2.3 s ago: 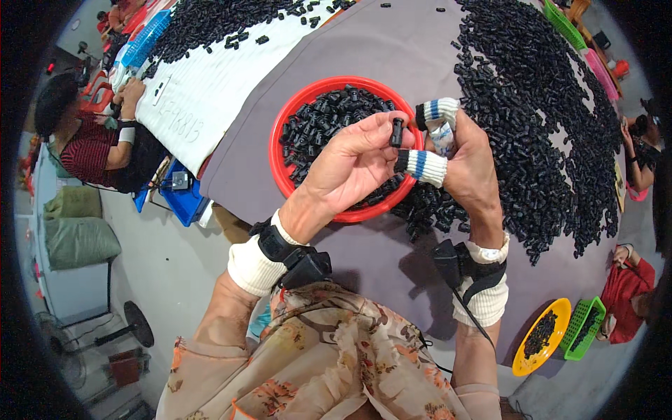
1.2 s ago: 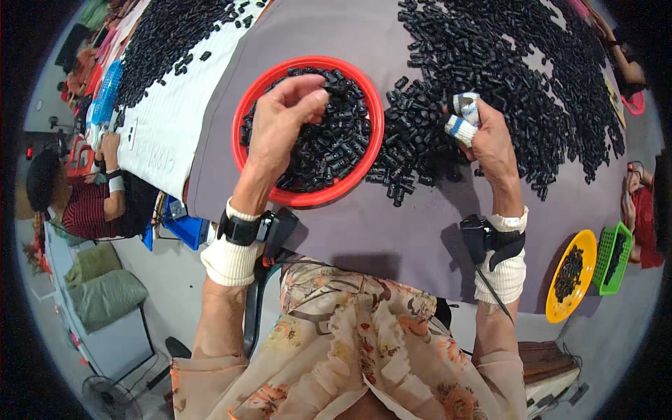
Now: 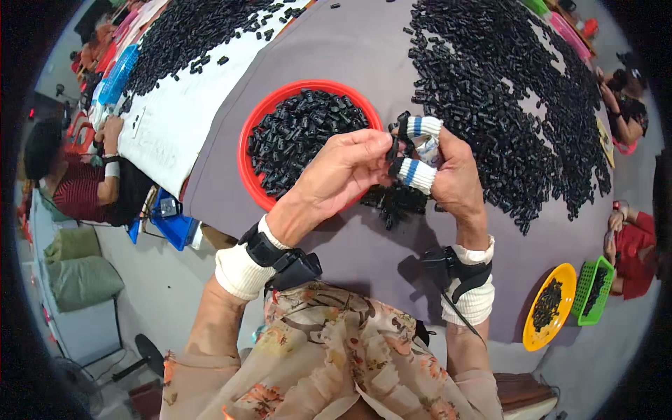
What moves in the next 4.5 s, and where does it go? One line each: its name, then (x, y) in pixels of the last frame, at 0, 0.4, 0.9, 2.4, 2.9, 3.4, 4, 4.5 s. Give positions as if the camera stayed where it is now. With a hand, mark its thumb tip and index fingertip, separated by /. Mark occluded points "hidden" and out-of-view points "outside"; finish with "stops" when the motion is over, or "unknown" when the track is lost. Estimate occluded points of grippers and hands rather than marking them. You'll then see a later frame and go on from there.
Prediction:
small knife with cloth-wrapped handle: (427, 150) (409, 121) (376, 118) (377, 114) (375, 117) stops
small black plastic part: (394, 148) (365, 130) (353, 127) (354, 126) (355, 128) stops
left hand: (380, 138)/(394, 144) (351, 119)/(371, 117) (336, 114)/(359, 109) (341, 111)/(360, 106) (342, 114)/(360, 109) (337, 115)/(356, 106) (340, 113)/(358, 109) (343, 116)/(361, 111)
right hand: (396, 166)/(402, 133) (374, 142)/(387, 118) (349, 152)/(372, 132) (350, 148)/(371, 132) (348, 149)/(372, 132) (344, 149)/(368, 134) (351, 149)/(369, 136) (348, 154)/(370, 139)

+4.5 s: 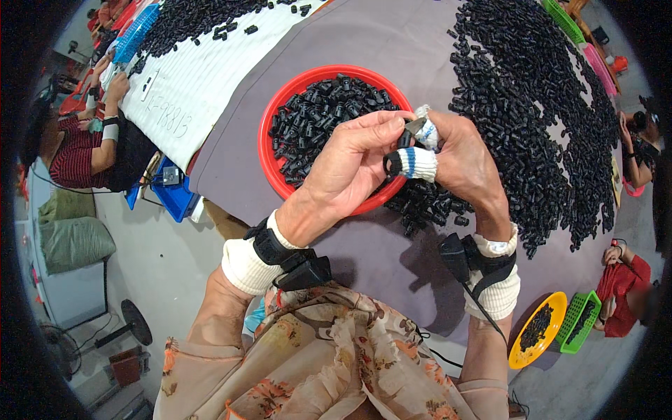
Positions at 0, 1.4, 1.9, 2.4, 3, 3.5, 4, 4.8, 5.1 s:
small knife with cloth-wrapped handle: (424, 130) (437, 138) (433, 136) (427, 137) (430, 138) (426, 138) (439, 138) stops
left hand: (395, 119)/(413, 116) (395, 125)/(407, 117) (395, 129)/(413, 115) (396, 132)/(412, 120) (396, 133)/(414, 120) (399, 131)/(414, 121) (399, 132)/(415, 119) (394, 125)/(406, 122) (387, 121)/(406, 124)
right hand: (392, 159)/(414, 147) (401, 157)/(415, 120) (399, 162)/(422, 138) (398, 166)/(423, 146) (399, 167)/(428, 147) (395, 163)/(420, 145) (405, 163)/(422, 141) (401, 157)/(409, 115) (400, 154)/(409, 113)

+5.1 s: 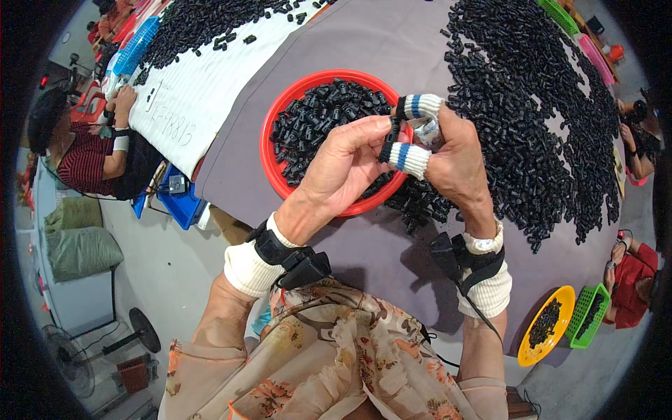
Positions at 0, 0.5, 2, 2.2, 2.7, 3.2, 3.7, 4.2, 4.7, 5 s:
small knife with cloth-wrapped handle: (426, 131) (422, 128) (435, 132) (435, 131) (425, 130) (424, 130) (421, 134) (416, 136) (470, 129) (489, 171)
left hand: (379, 119)/(398, 121) (368, 117)/(386, 119) (387, 126)/(405, 124) (388, 123)/(407, 118) (392, 125)/(407, 114) (387, 125)/(404, 115) (391, 129)/(405, 119) (391, 129)/(405, 119) (382, 115)/(386, 108) (365, 111)/(364, 104)
right hand: (394, 150)/(401, 111) (390, 149)/(398, 111) (397, 153)/(409, 115) (399, 153)/(416, 121) (395, 152)/(415, 134) (397, 156)/(420, 142) (393, 164)/(419, 146) (391, 160)/(415, 147) (440, 141)/(450, 140) (470, 177)/(474, 181)

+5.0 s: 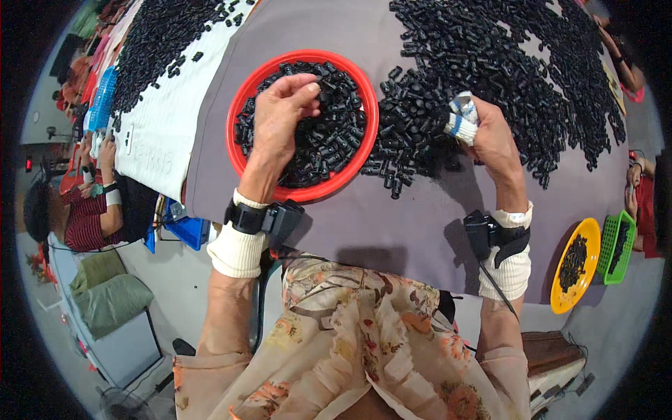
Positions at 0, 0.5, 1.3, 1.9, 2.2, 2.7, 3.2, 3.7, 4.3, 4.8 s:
small knife with cloth-wrapped handle: (466, 110) (455, 153) (464, 102) (436, 90) (439, 91) (440, 102) (424, 106) (421, 103) (408, 104) (414, 96)
small black plastic part: hidden (396, 193) (380, 113) (392, 104) (391, 102) (391, 101) (378, 106) (382, 105) (377, 111) (369, 102)
left hand: (315, 87)/(314, 80) (392, 189)/(384, 180) (368, 109)/(385, 98) (367, 105)/(379, 100) (361, 95)/(378, 94) (357, 92)/(378, 81) (374, 108)/(378, 84) (373, 107)/(376, 83) (371, 121)/(372, 83) (352, 102)/(365, 82)
right hand: (446, 122)/(452, 125) (437, 165)/(448, 164) (425, 121)/(424, 98) (400, 116)/(394, 83) (400, 117)/(400, 86) (392, 124)/(405, 92) (381, 131)/(390, 97) (381, 130)/(388, 93) (379, 133)/(377, 89) (375, 126)/(382, 82)

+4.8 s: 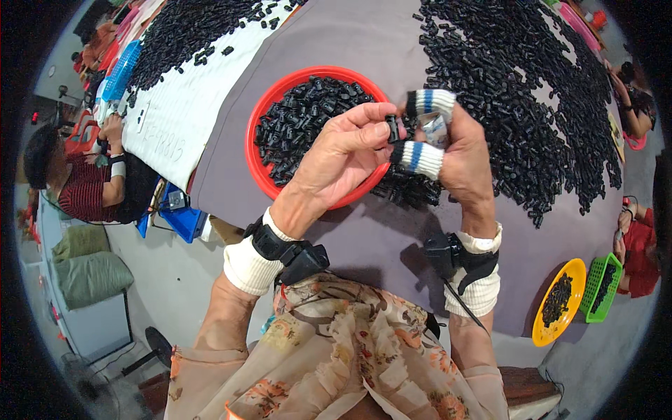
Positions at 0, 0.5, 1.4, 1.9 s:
small knife with cloth-wrapped handle: (434, 129) (418, 127) (409, 127) (412, 126)
right hand: (396, 151)/(407, 112) (390, 162)/(407, 134) stops

